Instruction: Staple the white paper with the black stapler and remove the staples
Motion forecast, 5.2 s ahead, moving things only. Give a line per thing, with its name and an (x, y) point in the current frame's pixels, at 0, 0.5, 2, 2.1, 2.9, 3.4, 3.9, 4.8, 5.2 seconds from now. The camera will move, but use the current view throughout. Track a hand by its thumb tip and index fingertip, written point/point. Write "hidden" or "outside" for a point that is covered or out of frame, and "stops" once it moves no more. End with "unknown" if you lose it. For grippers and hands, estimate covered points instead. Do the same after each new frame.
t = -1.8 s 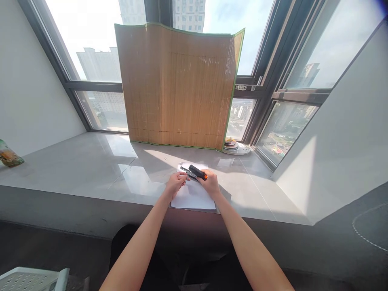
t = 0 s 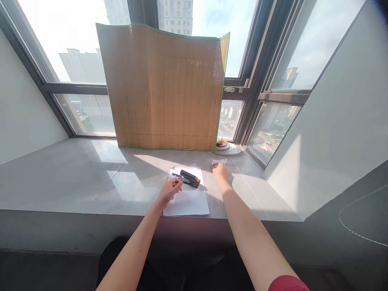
black stapler: (189, 179) (189, 179) (188, 179) (188, 179) (188, 182) (187, 185) (187, 185) (190, 182) (186, 190)
left hand: (183, 182)/(181, 187) (178, 179)/(179, 187) (162, 175)/(163, 172) (165, 177)/(167, 174) (171, 182)/(172, 177) (173, 186)/(175, 185) (173, 187)/(175, 187) (175, 184)/(173, 180) (178, 192)/(174, 183)
right hand: (212, 167)/(213, 166) (209, 178)/(208, 182) (196, 177)/(197, 177) (190, 182)/(190, 176) (192, 185)/(189, 179) (191, 189)/(188, 182) (191, 189)/(188, 183) (195, 185)/(191, 179) (189, 192)/(186, 187)

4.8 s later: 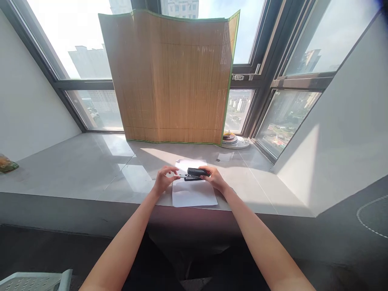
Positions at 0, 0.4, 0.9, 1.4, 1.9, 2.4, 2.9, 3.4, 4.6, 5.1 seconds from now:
black stapler: (196, 174) (192, 181) (191, 180) (208, 186) (223, 188) (223, 188) (223, 188) (187, 183) (154, 181) (154, 181)
white paper sheets: (194, 184) (194, 184) (192, 181) (210, 185) (225, 188) (225, 188) (223, 188) (188, 184) (156, 182) (156, 182)
left hand: (181, 176)/(179, 171) (184, 183)/(180, 174) (166, 174)/(165, 172) (156, 171)/(148, 168) (156, 171)/(148, 168) (156, 171)/(148, 168) (154, 172)/(148, 168) (130, 174)/(122, 172) stops
right hand: (200, 176)/(197, 170) (194, 183)/(191, 178) (193, 185)/(191, 177) (211, 190)/(207, 183) (231, 176)/(225, 175) (215, 167)/(216, 158) (214, 167)/(213, 161) (186, 163)/(188, 157) (240, 173)/(236, 168) (240, 173)/(236, 168)

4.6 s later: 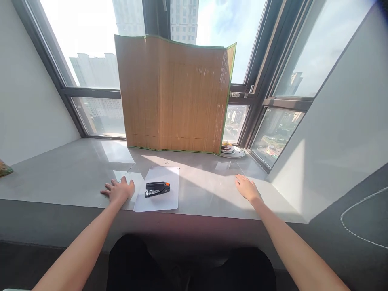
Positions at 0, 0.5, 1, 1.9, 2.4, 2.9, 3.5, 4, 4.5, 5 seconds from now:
black stapler: (158, 188) (158, 188) (158, 188) (158, 188) (158, 188) (158, 188) (158, 188) (160, 189) (184, 192) (184, 191)
white paper sheets: (159, 189) (159, 189) (159, 189) (159, 189) (159, 189) (159, 189) (159, 189) (161, 189) (186, 192) (186, 192)
right hand: (238, 181)/(234, 177) (238, 182)/(234, 177) (238, 181)/(234, 177) (239, 182)/(235, 177) (239, 181)/(235, 177) (239, 181)/(235, 177) (187, 183)/(189, 171) (166, 198)/(165, 184) (192, 200)/(189, 185) (186, 194)/(185, 177)

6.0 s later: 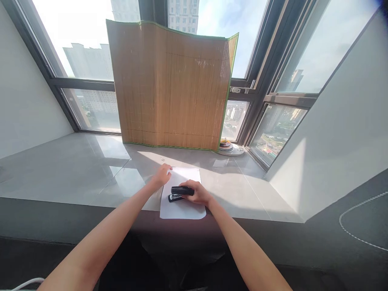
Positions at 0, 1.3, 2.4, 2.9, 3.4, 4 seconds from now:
black stapler: (181, 193) (211, 169) (192, 181) stops
left hand: (167, 172)/(170, 170) (183, 174)/(187, 169) (178, 178)/(181, 176) (171, 169)/(177, 171) stops
right hand: (183, 196)/(179, 188) (212, 170)/(211, 165) (202, 178)/(195, 173) (202, 181)/(195, 177) (201, 181)/(195, 175) (198, 180)/(193, 174)

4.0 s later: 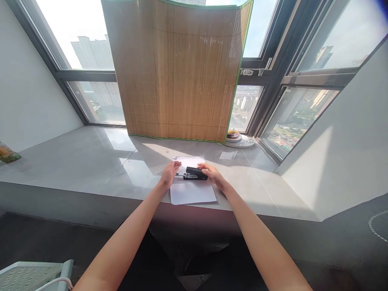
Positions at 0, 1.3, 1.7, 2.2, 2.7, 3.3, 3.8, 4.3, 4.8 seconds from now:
black stapler: (195, 174) (190, 173) (200, 167) (197, 172) stops
left hand: (174, 162)/(179, 163) (174, 164)/(182, 165) (184, 171)/(188, 171) (190, 178)/(192, 180) (191, 183)/(188, 179) (190, 176)/(184, 182) (190, 175)/(184, 181) (185, 175)/(183, 181) (168, 155)/(170, 153)
right hand: (202, 173)/(197, 166) (198, 175)/(191, 175) (200, 172)/(201, 168) (196, 176)/(197, 172) (192, 184)/(187, 185) (223, 163)/(222, 165) (223, 158)/(223, 158) (227, 168)/(225, 169) (227, 168)/(224, 169)

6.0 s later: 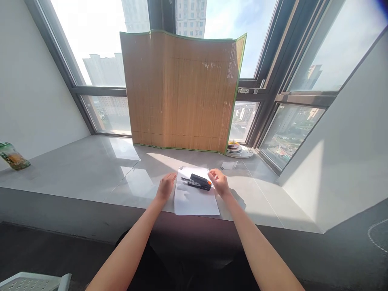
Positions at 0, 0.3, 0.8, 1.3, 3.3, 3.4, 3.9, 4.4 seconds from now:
black stapler: (199, 182) (200, 182) (198, 182) (198, 184) (197, 184) (197, 184) (202, 186) (229, 191)
white paper sheets: (196, 192) (196, 192) (196, 192) (196, 192) (195, 193) (194, 194) (200, 194) (228, 201)
left hand: (173, 178)/(178, 177) (171, 175)/(174, 177) (175, 176)/(177, 176) (182, 184)/(183, 184) unknown
right hand: (210, 174)/(210, 176) (201, 181)/(204, 178) (200, 185)/(199, 180) (199, 187)/(197, 182) (198, 187)/(196, 181) (198, 187)/(196, 182) (204, 191)/(202, 184) (231, 195)/(227, 187)

